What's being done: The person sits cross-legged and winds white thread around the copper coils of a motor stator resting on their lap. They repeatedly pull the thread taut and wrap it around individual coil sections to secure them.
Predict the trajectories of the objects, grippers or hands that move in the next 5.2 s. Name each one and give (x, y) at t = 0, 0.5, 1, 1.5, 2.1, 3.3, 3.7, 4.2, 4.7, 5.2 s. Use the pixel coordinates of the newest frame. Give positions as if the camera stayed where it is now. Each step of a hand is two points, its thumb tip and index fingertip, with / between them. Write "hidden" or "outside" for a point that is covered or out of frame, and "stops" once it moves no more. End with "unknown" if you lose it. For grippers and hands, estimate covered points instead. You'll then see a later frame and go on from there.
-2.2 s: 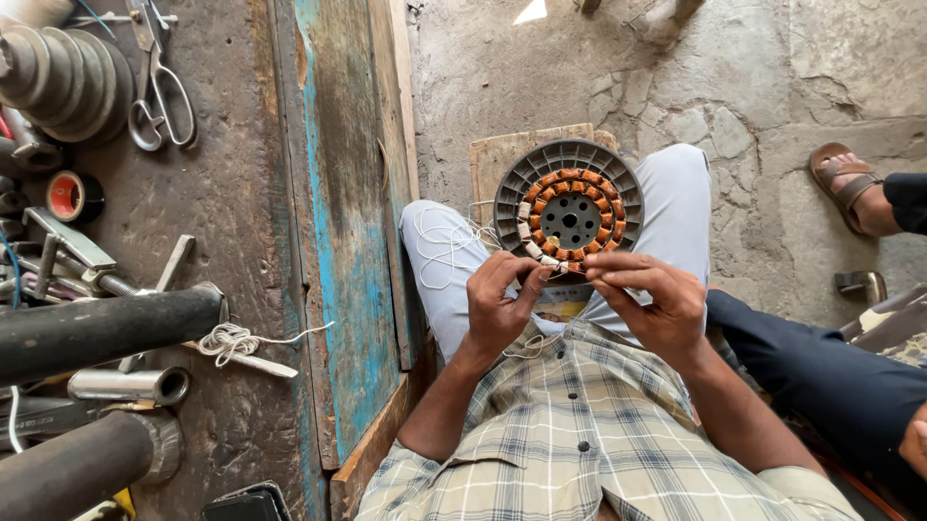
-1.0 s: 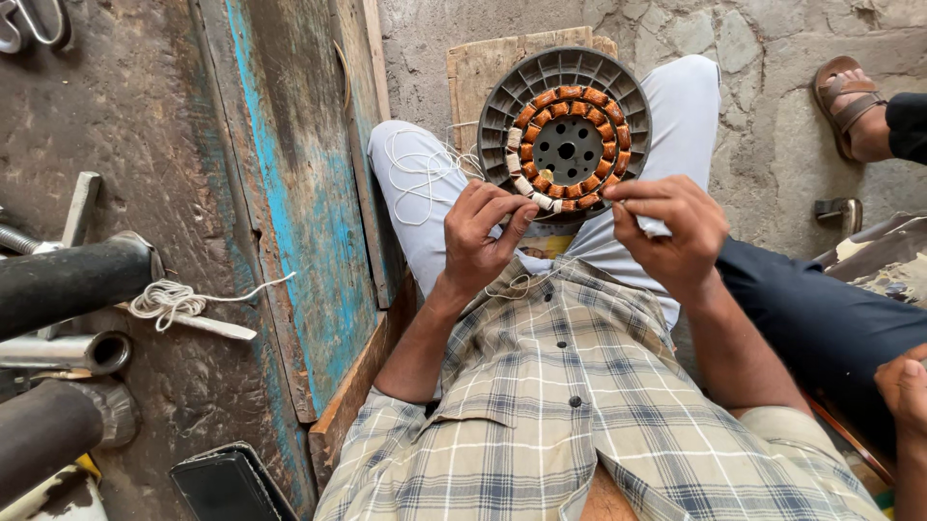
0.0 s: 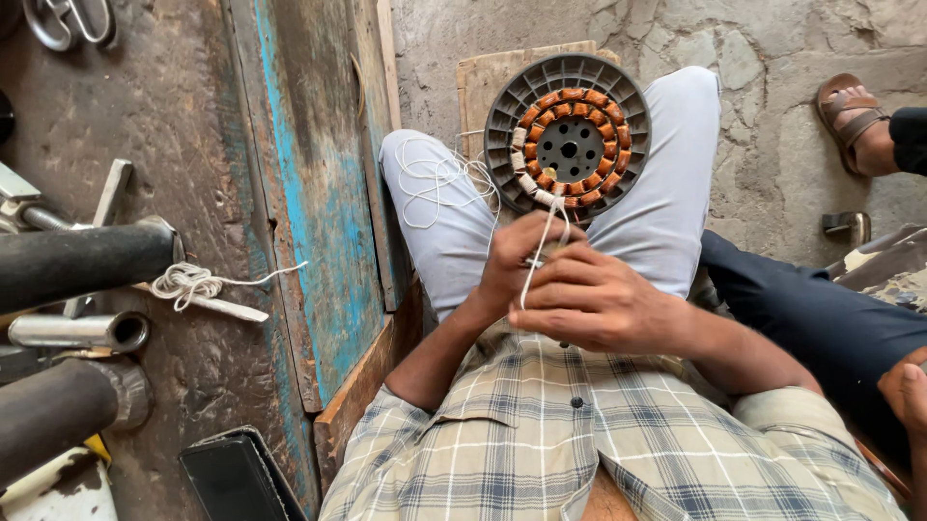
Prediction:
long white binding thread: (550, 224) (540, 215) (561, 223) (554, 224) (557, 223) (582, 208) (568, 215) stops
left hand: (574, 264)/(572, 243) (543, 253)/(567, 239) (560, 254)/(574, 251) (556, 254)/(564, 256) (557, 252)/(566, 249) (558, 244)/(567, 243) (567, 252)/(574, 248) (565, 252)/(573, 248) (568, 255)/(575, 254) (554, 243)/(575, 242)
right hand: (538, 319)/(516, 309) (686, 225)/(677, 232) (680, 222)/(664, 227) (667, 240)/(657, 230) (737, 198)/(738, 182) (831, 137)/(816, 144) (667, 258)/(661, 248) (667, 216)/(656, 203) (637, 245)/(639, 212) (650, 191)/(672, 169)

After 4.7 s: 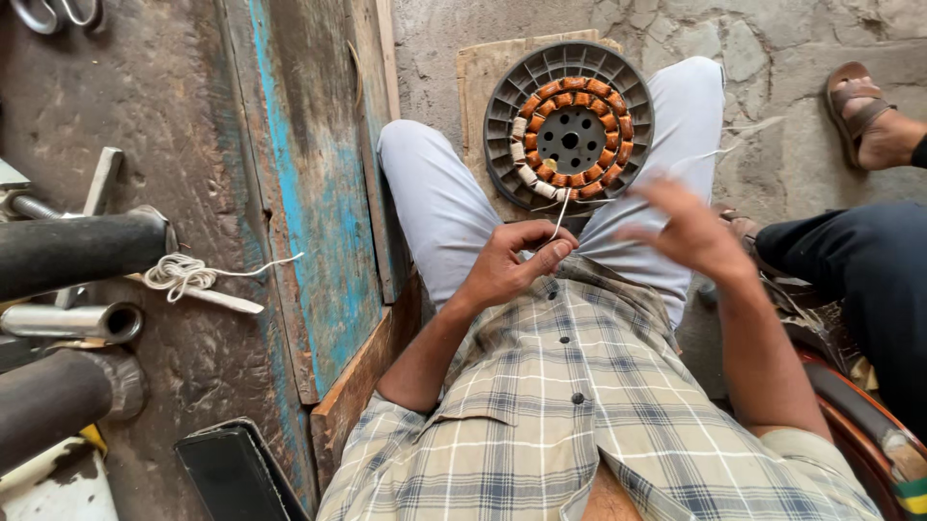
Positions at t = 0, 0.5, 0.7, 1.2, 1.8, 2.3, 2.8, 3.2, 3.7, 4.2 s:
long white binding thread: (562, 213) (563, 207) (560, 200) (571, 201) (626, 190) (586, 106) (565, 147) (563, 155) (561, 163) (571, 140)
left hand: (567, 248)/(575, 247) (553, 236)/(574, 235) (546, 225)/(568, 224) (551, 190)/(576, 188) (573, 148)/(594, 150) (588, 123)/(590, 111) (561, 210)/(561, 191) (564, 209)/(566, 195) (564, 203)/(563, 194) (567, 210)/(562, 193)
right hand: (637, 239)/(639, 205) (651, 184)/(674, 162) (562, 233)/(560, 213) (669, 206)/(671, 193) (796, 140)/(805, 127) (550, 200)/(560, 184) (582, 198)/(587, 184) (586, 212)/(594, 200) (589, 221)/(595, 207) (572, 185)/(584, 180)

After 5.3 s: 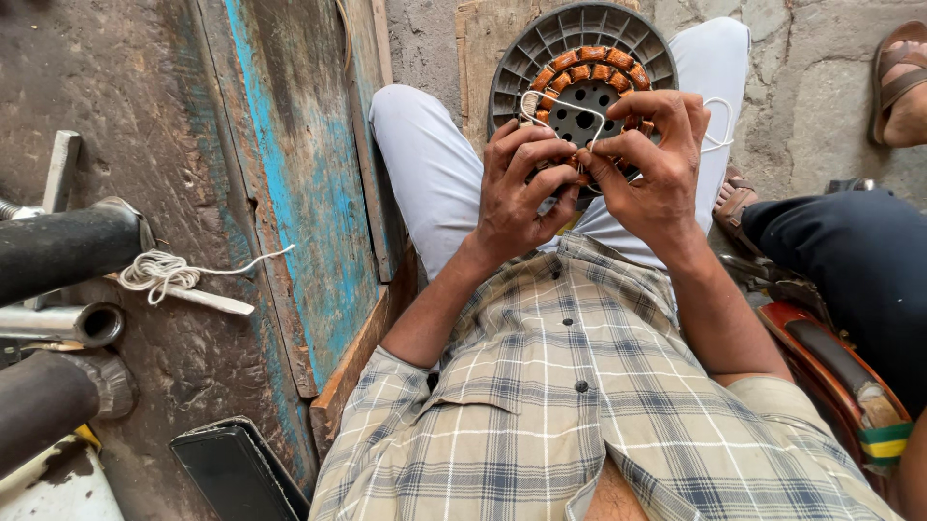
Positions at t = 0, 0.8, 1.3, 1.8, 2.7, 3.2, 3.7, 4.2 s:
long white binding thread: (582, 110) (672, 183) (591, 206) (568, 201) (577, 211) (606, 200) (611, 207) (590, 229)
left hand: (578, 185)/(573, 176) (591, 198)/(577, 180) (585, 193)/(574, 175) (577, 191)/(572, 173) (601, 293)/(610, 265) (584, 208)/(588, 200) (538, 222)/(544, 209) (551, 254)/(550, 217)
right hand: (583, 154)/(600, 151) (796, 197)/(799, 186) (595, 238)/(601, 217) (582, 265)/(574, 281) (593, 300)/(605, 274) (620, 202)/(636, 193) (685, 202)/(692, 203) (565, 250)/(574, 235)

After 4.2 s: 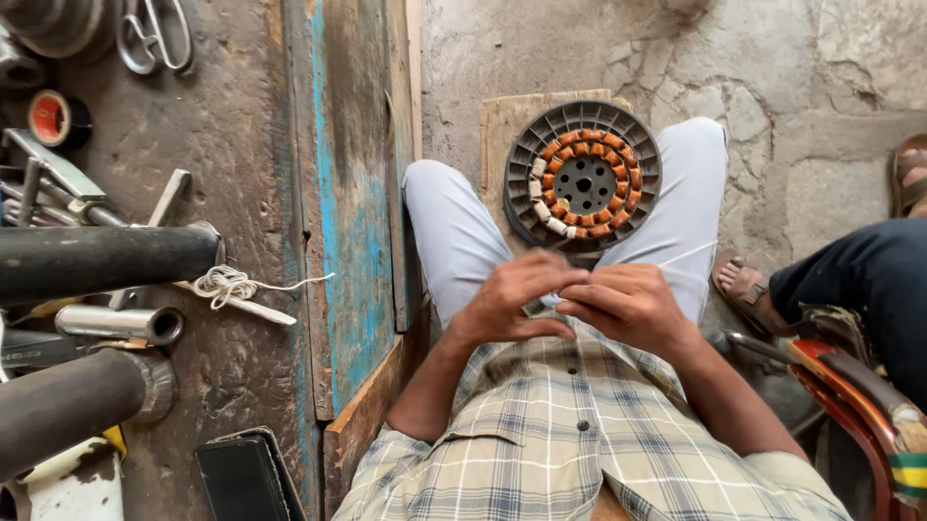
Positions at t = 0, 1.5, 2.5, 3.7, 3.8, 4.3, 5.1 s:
long white binding thread: (594, 287) (537, 225) (558, 258) (567, 253) (538, 230) (572, 256) (518, 208)
left hand: (558, 309)/(557, 274) (427, 216)/(443, 222) (544, 272)/(549, 256) (533, 265)/(532, 264) (449, 229)/(459, 239) (563, 268)/(564, 245) (400, 196)/(399, 191)
right hand: (571, 306)/(579, 292) (629, 240)/(633, 231) (572, 274)/(579, 260) (604, 255)/(612, 244) (637, 237)/(645, 228) (594, 261)/(599, 247) (659, 227)/(666, 219)

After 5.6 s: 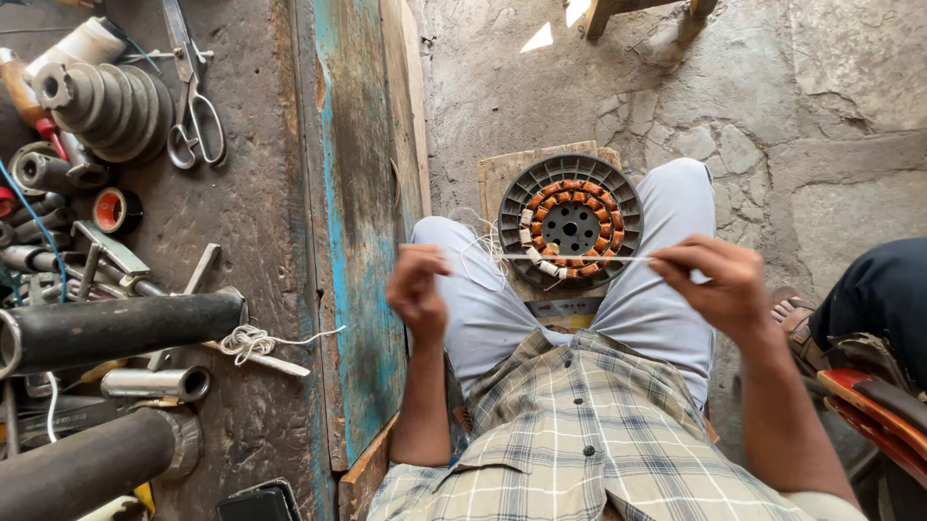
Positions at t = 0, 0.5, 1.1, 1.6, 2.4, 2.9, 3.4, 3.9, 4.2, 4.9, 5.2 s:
long white binding thread: (536, 258) (551, 278) (564, 294) (534, 247) (563, 291) (623, 320) (594, 319) (645, 331) (644, 320) (496, 256) (489, 253)
left hand: (444, 253)/(455, 261) (504, 282)/(508, 281) (533, 306)/(532, 300) (415, 247)/(405, 238) (511, 318)/(523, 307) (598, 367)/(591, 356) (599, 338)/(603, 331) (622, 370)/(617, 358) (612, 354)/(611, 336) (570, 304)/(577, 290) (581, 302)/(586, 287)
right hand: (646, 265)/(650, 256) (612, 289)/(614, 278) (609, 296)/(611, 285) (668, 253)/(676, 244) (645, 269)/(645, 258) (694, 242)/(694, 231) (637, 303)/(623, 268) (717, 276)/(707, 253) (721, 253)/(721, 223) (619, 286)/(619, 268) (601, 306)/(606, 273)

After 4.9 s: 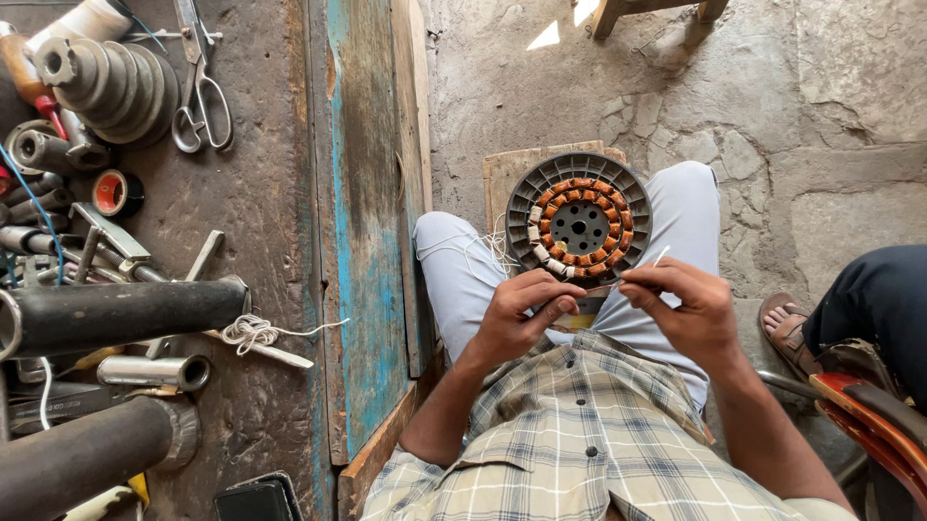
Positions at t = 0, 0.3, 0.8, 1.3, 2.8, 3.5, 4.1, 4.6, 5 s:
long white binding thread: (500, 253) (493, 250) (499, 249) (481, 242) (482, 249) (578, 297) (575, 289) (592, 281) (597, 280)
left hand: (573, 303)/(581, 290) (584, 302)/(590, 287) (577, 298)/(577, 286) (571, 293)/(566, 269) (580, 301)/(586, 289) (581, 367)/(587, 363) (562, 311)/(582, 313) stops
right hand: (622, 287)/(623, 269) (604, 306)/(611, 274) (616, 297)/(628, 291) (628, 282)/(643, 282) (603, 258)/(609, 239) (592, 367)/(585, 314) (715, 263)/(743, 240) (800, 225)/(817, 210) (829, 250)/(805, 255)

